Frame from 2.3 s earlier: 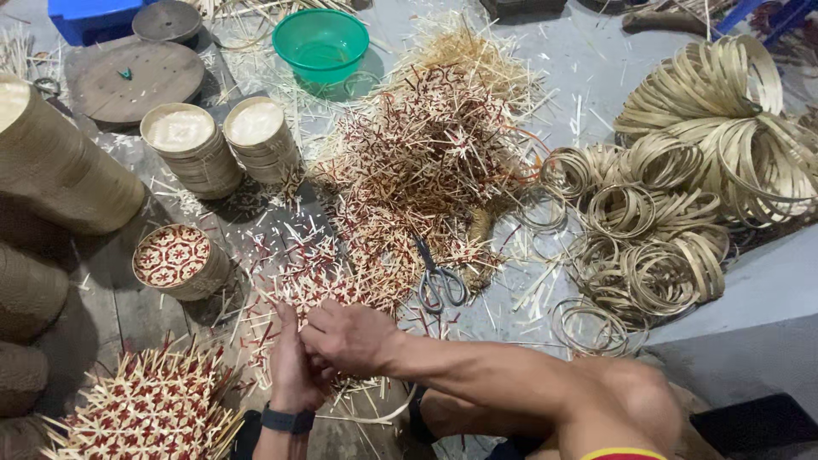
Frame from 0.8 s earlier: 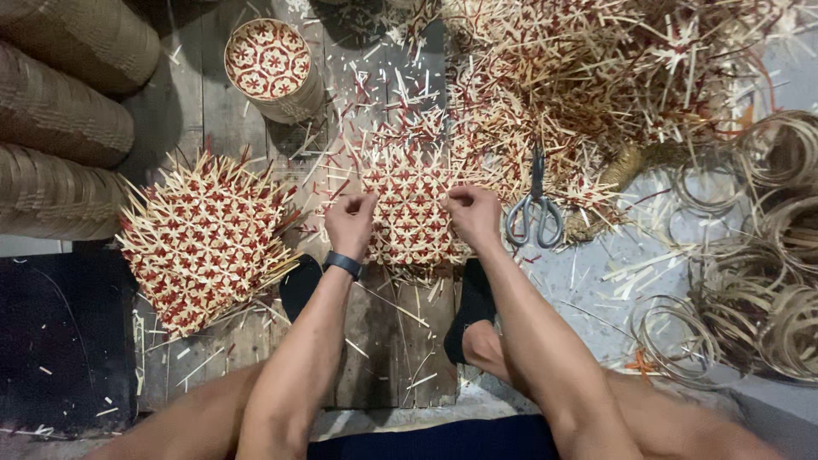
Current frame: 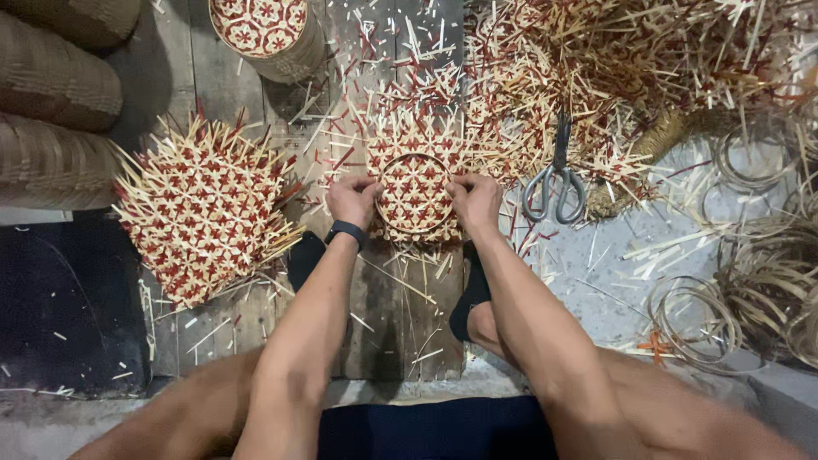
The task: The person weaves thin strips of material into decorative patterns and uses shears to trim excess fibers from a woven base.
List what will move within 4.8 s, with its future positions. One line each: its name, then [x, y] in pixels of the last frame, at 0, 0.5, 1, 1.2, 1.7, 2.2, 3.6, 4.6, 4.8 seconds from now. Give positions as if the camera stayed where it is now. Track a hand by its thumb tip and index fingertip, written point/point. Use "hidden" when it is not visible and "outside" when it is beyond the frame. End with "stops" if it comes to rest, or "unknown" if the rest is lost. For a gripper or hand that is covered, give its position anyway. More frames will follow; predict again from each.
large metal shears: [557, 179] [557, 179] [557, 179] [557, 179] [557, 179] [557, 179] [557, 179] [494, 219] [490, 208]
small red and cream woven mat: [414, 185] [414, 185] [414, 185] [414, 185] [422, 167] [418, 177] [423, 196] [427, 170] [425, 170]
round wooden disc: hidden hidden hidden hidden hidden hidden [420, 191] [425, 170] [424, 169]
left hand: [378, 188]/[370, 182] [378, 187]/[371, 182] [380, 189]/[375, 185] [391, 162]/[388, 152] [409, 141]/[411, 143] [412, 141]/[405, 151] [415, 226]/[428, 211] [450, 190]/[427, 150] [450, 191]/[427, 152]
right hand: [452, 185]/[457, 179] [450, 184]/[454, 178] [448, 185]/[453, 179] [442, 184]/[445, 201] [408, 216]/[412, 234] [442, 159]/[450, 174] [547, 207]/[553, 208] [485, 233]/[504, 227] [488, 217]/[511, 222]

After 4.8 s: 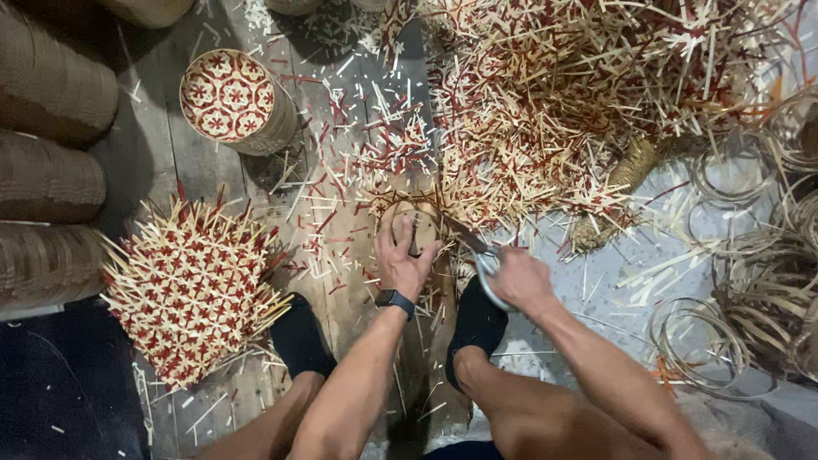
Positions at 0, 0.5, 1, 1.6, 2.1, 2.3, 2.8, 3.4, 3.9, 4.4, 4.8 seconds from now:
large metal shears: [482, 253] [485, 234] [475, 228] [476, 233] [473, 235] [477, 236] [473, 231] [459, 228] [460, 232] stops
small red and cream woven mat: [409, 229] [415, 233] [415, 238] [413, 239] [415, 241] [411, 243] [407, 243] stops
thin bamboo ring: hidden [416, 231] [417, 239] [414, 239] [415, 241] [411, 244] stops
round wooden disc: [409, 227] [415, 230] [415, 238] [413, 238] [415, 239] [411, 243] [405, 243] stops
left hand: [437, 245]/[409, 211] [437, 253]/[421, 216] [442, 253]/[402, 220] [440, 252]/[405, 215] [435, 259]/[411, 217] [430, 263]/[412, 221] [425, 263]/[397, 223] [424, 270]/[415, 223] [417, 274]/[425, 233] [421, 263]/[404, 223] [423, 262]/[413, 227]
right hand: [480, 265]/[505, 266] [504, 245]/[516, 239] [494, 239]/[503, 223] [480, 254]/[503, 228] [482, 255]/[507, 236] [499, 246]/[508, 239] [490, 239]/[505, 230] [472, 240]/[493, 226] [484, 240]/[496, 232] [488, 247]/[497, 228] [473, 248]/[492, 228]

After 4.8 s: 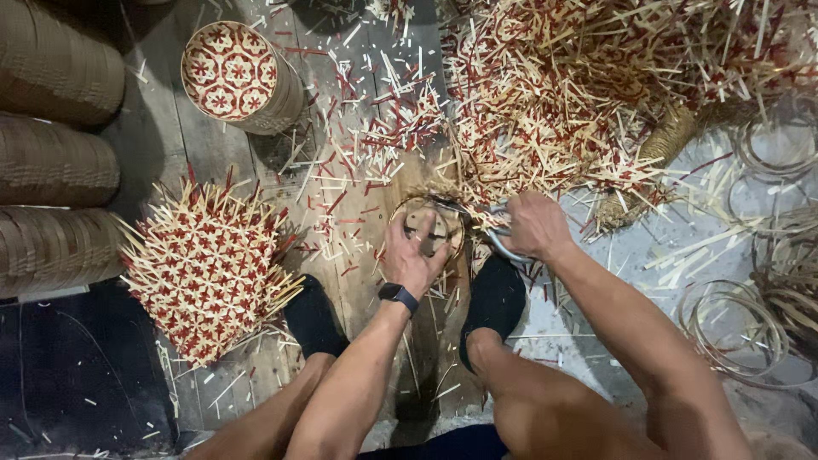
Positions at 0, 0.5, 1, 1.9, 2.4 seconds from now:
large metal shears: [484, 217] [488, 219] [490, 222] [512, 234] [525, 213]
left hand: [444, 247]/[434, 211] [438, 261]/[446, 223] [434, 264]/[446, 231] [446, 261]/[447, 230] [431, 268]/[444, 241]
right hand: [497, 231]/[517, 210] [507, 233]/[525, 214] [510, 233]/[525, 220] [510, 245]/[538, 226] [527, 229]/[554, 227]

